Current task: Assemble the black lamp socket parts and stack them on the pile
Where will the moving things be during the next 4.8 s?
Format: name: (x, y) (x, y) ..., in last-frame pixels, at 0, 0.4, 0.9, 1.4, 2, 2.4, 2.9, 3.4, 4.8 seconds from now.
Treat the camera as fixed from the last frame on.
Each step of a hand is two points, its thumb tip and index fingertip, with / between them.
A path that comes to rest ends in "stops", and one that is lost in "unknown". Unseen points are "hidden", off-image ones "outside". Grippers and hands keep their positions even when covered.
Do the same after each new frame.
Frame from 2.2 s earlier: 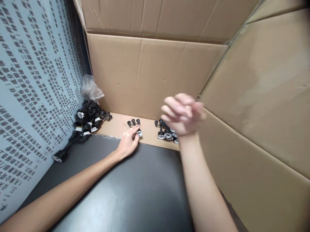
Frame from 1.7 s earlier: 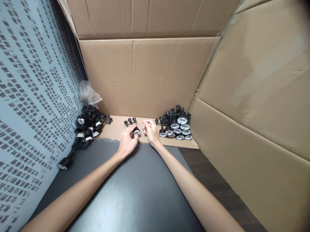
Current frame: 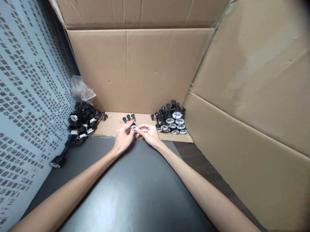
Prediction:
right hand: (134, 131)/(138, 130) (135, 129)/(138, 130) (135, 129)/(139, 129) (135, 130)/(137, 130) (135, 128)/(138, 128) (135, 127)/(133, 120) stops

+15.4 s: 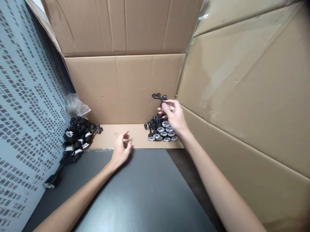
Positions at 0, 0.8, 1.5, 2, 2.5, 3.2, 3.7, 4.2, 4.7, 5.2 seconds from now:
black lamp socket with white insert: (163, 105) (178, 111) (176, 115) (176, 121) (175, 121) (176, 122) (175, 121) (177, 114) (148, 122) (138, 133)
black lamp socket with white insert: (165, 122) (165, 122) (165, 122) (165, 122) (165, 122) (165, 122) (165, 122) (165, 122) (163, 126) (161, 128)
left hand: (130, 141)/(129, 132) (132, 141)/(133, 136) (131, 142)/(134, 138) (131, 142)/(134, 138) (130, 142)/(134, 139) (131, 142)/(134, 139) (132, 146)/(137, 142) (133, 147)/(138, 143) (145, 147)/(138, 128) (139, 137)/(138, 130)
right hand: (162, 104)/(165, 103) (175, 113)/(177, 110) (177, 120)/(172, 115) (181, 125)/(174, 118) (180, 128)/(173, 123) (181, 131)/(172, 125) (177, 133)/(170, 126) (177, 121)/(174, 118) (142, 131)/(142, 126) (148, 133)/(146, 119)

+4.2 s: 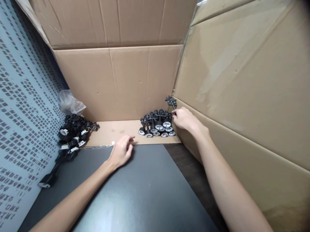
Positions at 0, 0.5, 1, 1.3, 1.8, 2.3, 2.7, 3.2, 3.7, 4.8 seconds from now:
black lamp socket with white insert: (174, 109) (144, 119) (133, 130) (137, 127) (144, 126) (143, 127) (143, 127) (139, 126) (140, 129) (137, 131)
black lamp socket with white insert: (159, 125) (158, 125) (157, 125) (157, 125) (159, 122) (165, 121) (167, 122) (167, 122) (164, 117) (145, 131)
left hand: (129, 144)/(135, 140) (141, 143)/(135, 125) (135, 133)/(134, 126) (138, 130)/(136, 126) (148, 129)/(144, 126) (147, 130)/(143, 128) (147, 130)/(143, 128) (136, 128)/(135, 126) (136, 133)/(138, 128) (139, 137)/(140, 127)
right hand: (174, 116)/(171, 113) (138, 127)/(138, 122) (145, 129)/(142, 115) (156, 135)/(150, 121) (157, 129)/(155, 121) (163, 130)/(159, 119) (167, 130)/(162, 117) (167, 126)/(164, 120) (162, 122)/(160, 116) (152, 133)/(144, 129)

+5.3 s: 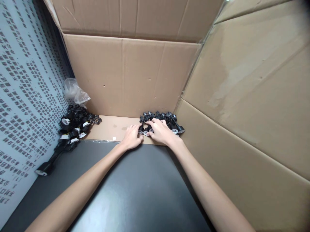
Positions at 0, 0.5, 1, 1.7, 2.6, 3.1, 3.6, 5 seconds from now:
black lamp socket with loose white insert: hidden hidden hidden (88, 123) (121, 128) (120, 130) (121, 130) (124, 132)
left hand: (141, 136)/(143, 125) (141, 138)/(141, 123) (107, 128)/(108, 125) (88, 129)/(84, 127) (119, 128)/(118, 123) (119, 128)/(121, 126) (124, 135)/(123, 126) (126, 134)/(125, 127)
right hand: (149, 131)/(145, 123) (148, 131)/(145, 122) (127, 136)/(128, 134) (122, 145)/(132, 145) (119, 141)/(127, 131) (122, 137)/(127, 137) (127, 133)/(129, 134) (128, 134)/(131, 135)

